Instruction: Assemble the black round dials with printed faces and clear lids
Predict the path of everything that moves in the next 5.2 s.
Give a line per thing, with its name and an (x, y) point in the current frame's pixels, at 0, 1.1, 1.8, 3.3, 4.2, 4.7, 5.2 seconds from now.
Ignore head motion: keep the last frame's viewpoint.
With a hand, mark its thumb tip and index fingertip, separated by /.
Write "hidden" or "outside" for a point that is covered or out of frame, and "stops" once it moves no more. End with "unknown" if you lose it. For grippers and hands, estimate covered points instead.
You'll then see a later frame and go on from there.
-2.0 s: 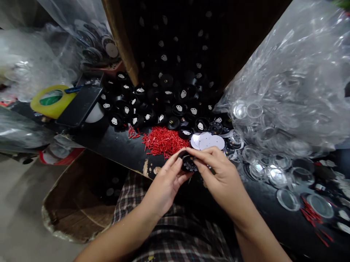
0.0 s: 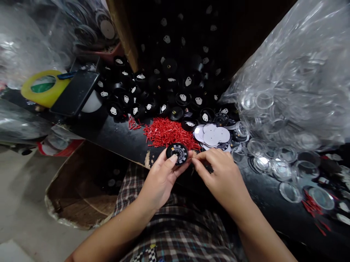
black round dial housing: (177, 154) (188, 158) (195, 158) (203, 161) (205, 162) (209, 171) hidden
printed dial face: (177, 154) (190, 161) (198, 160) (203, 160) (205, 162) hidden hidden
red pointer needle: (192, 158) (190, 163) (200, 160) (203, 158) (205, 161) hidden hidden
clear round lid: hidden hidden hidden (204, 159) (206, 161) (210, 175) hidden
left hand: (176, 154)/(181, 148) (189, 163)/(190, 153) (194, 161)/(193, 146) (198, 155)/(207, 154) (199, 155)/(209, 156) (216, 175)/(217, 154) (127, 171)/(123, 157)
right hand: (194, 160)/(195, 164) (193, 166)/(199, 179) (212, 152)/(210, 156) (212, 154)/(203, 145) (213, 156)/(204, 146) (219, 150)/(212, 166) (188, 148)/(185, 157)

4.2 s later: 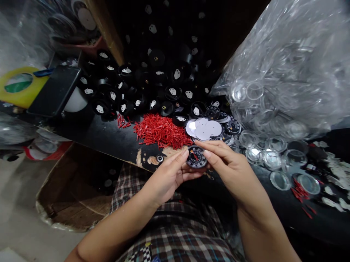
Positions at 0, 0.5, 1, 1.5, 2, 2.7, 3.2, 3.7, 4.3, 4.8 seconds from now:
black round dial housing: (196, 158) (200, 167) hidden hidden hidden hidden hidden hidden hidden hidden
black round dial housing: (180, 120) (180, 120) (180, 120) (178, 119) (184, 151) (176, 146) (184, 152) (185, 160) (166, 155) (169, 149)
printed dial face: hidden hidden hidden hidden (198, 152) (190, 148) (186, 153) (177, 154) (167, 155) (169, 149)
clear round lid: (197, 156) (201, 170) hidden hidden hidden hidden hidden hidden hidden hidden
left hand: (189, 151)/(200, 152) (207, 170)/(208, 149) (117, 172)/(113, 157) (185, 124)/(182, 105) (185, 159)/(184, 139) (169, 141)/(178, 136) (183, 151)/(185, 139) (187, 165)/(191, 151) (167, 155)/(168, 148) (167, 149)/(170, 142)
right hand: (204, 152)/(194, 142) (209, 145)/(203, 161) (177, 144)/(176, 154) (198, 148)/(193, 155) (191, 144)/(192, 153) (195, 148)/(191, 143) (192, 147)/(197, 152) (190, 159)/(196, 159) (186, 140)/(189, 143) (184, 151)/(186, 156)

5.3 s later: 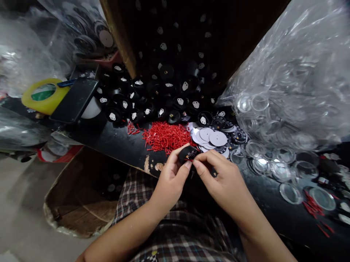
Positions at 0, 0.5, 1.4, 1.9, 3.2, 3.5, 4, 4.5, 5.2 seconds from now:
black round dial housing: (188, 155) (189, 160) (197, 158) (206, 158) (125, 184) hidden hidden hidden hidden
black round dial housing: (204, 119) (204, 119) (204, 119) (204, 119) (204, 119) (211, 118) (187, 158) (184, 153) (193, 158)
printed dial face: (190, 156) (194, 158) (200, 160) (206, 156) hidden hidden hidden hidden hidden
printed dial face: hidden hidden hidden hidden hidden hidden (217, 138) (225, 141) (196, 159)
red pointer needle: (190, 158) (194, 159) (201, 160) hidden hidden hidden hidden hidden hidden
clear round lid: hidden hidden (261, 148) (206, 156) hidden hidden hidden hidden hidden
left hand: (192, 160)/(191, 148) (190, 165)/(192, 152) (196, 162)/(197, 147) (197, 153)/(207, 156) (128, 184)/(129, 173) (149, 175)/(154, 167) (179, 153)/(184, 146) (174, 148)/(185, 144) (190, 155)/(194, 147)
right hand: (196, 162)/(195, 168) (197, 165)/(199, 175) (251, 150)/(249, 142) (214, 168)/(209, 153) (206, 130)/(207, 123) (202, 126)/(208, 108) (217, 141)/(221, 130) (231, 143)/(224, 139) (203, 153)/(201, 155)

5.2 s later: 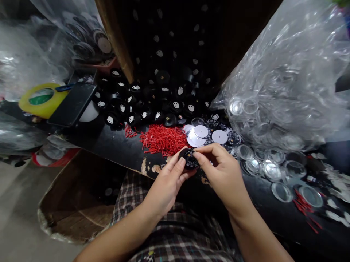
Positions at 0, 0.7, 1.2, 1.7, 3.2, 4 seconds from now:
black round dial housing: (189, 159) (189, 175) (169, 161) (170, 161) (186, 160) (186, 164)
printed dial face: (191, 160) (191, 177) (170, 161) (170, 161) (189, 162) hidden
red pointer needle: hidden hidden hidden (186, 157) (189, 165) hidden
left hand: (185, 157)/(190, 149) (193, 177)/(195, 165) (171, 161)/(172, 155) (172, 161)/(172, 156) (189, 166)/(189, 157) (186, 170)/(188, 158)
right hand: (198, 155)/(196, 156) (196, 172)/(197, 168) (189, 153)/(191, 156) (191, 156)/(192, 159) (193, 167)/(193, 173) (192, 171)/(194, 182)

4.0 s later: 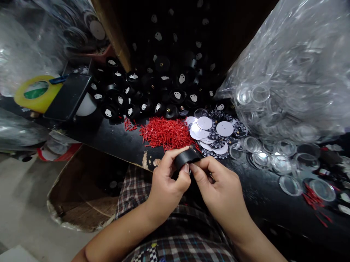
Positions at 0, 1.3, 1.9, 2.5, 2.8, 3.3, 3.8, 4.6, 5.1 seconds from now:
black round dial housing: (187, 158) (198, 160) (206, 162) (211, 163) (216, 166) (214, 165) (227, 167) (200, 173) hidden
printed dial face: hidden (199, 160) (207, 164) (212, 163) (217, 166) (215, 166) (227, 167) hidden hidden
red pointer needle: hidden (199, 160) (207, 164) (211, 163) (217, 166) (215, 166) (227, 167) hidden hidden
clear round lid: hidden (236, 153) (208, 159) (289, 245) hidden hidden hidden hidden hidden
clear round lid: (290, 186) (290, 186) (290, 186) (290, 186) (290, 186) (282, 177) (227, 165) hidden hidden
left hand: (187, 164)/(188, 151) (194, 156)/(200, 150) (202, 159)/(208, 151) (208, 156)/(216, 158) (215, 158)/(220, 159) (212, 160)/(217, 158) (213, 161)/(222, 158) (202, 184)/(203, 166) (137, 124)/(134, 110)
right hand: (194, 165)/(195, 177) (241, 150)/(236, 141) (212, 160)/(207, 150) (293, 241)/(281, 232) (316, 246)/(293, 239) (274, 181)/(282, 169) (246, 164)/(228, 153) (213, 158)/(210, 173) (191, 167)/(189, 174)

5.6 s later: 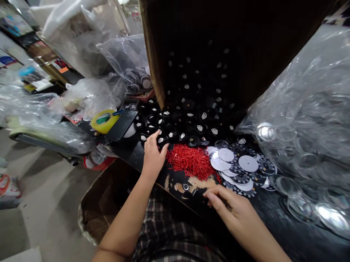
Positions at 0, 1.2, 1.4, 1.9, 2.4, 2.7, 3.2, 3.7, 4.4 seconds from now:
black round dial housing: (161, 140) (208, 176) (211, 175) (220, 185) (205, 192) (192, 179) (202, 179) (202, 176) (201, 176)
printed dial face: hidden (224, 179) (231, 186) (223, 189) (206, 193) (193, 179) (203, 179) (203, 175) (201, 176)
red pointer needle: hidden hidden hidden hidden hidden hidden (215, 180) (218, 190) (221, 188)
left hand: (167, 144)/(161, 130) (197, 166)/(210, 166) (204, 171)/(211, 166) (221, 185)/(222, 174) (206, 193)/(207, 181) (195, 178)/(193, 172) (204, 180)/(205, 174) (207, 178)/(202, 163) (202, 176)/(205, 171)
right hand: (209, 194)/(207, 203) (227, 182)/(227, 172) (235, 180)/(229, 177) (228, 182)/(230, 184) (220, 189)/(213, 184) (211, 174)/(213, 179) (217, 184)/(214, 188) (222, 188)/(224, 193) (224, 187)/(227, 197)

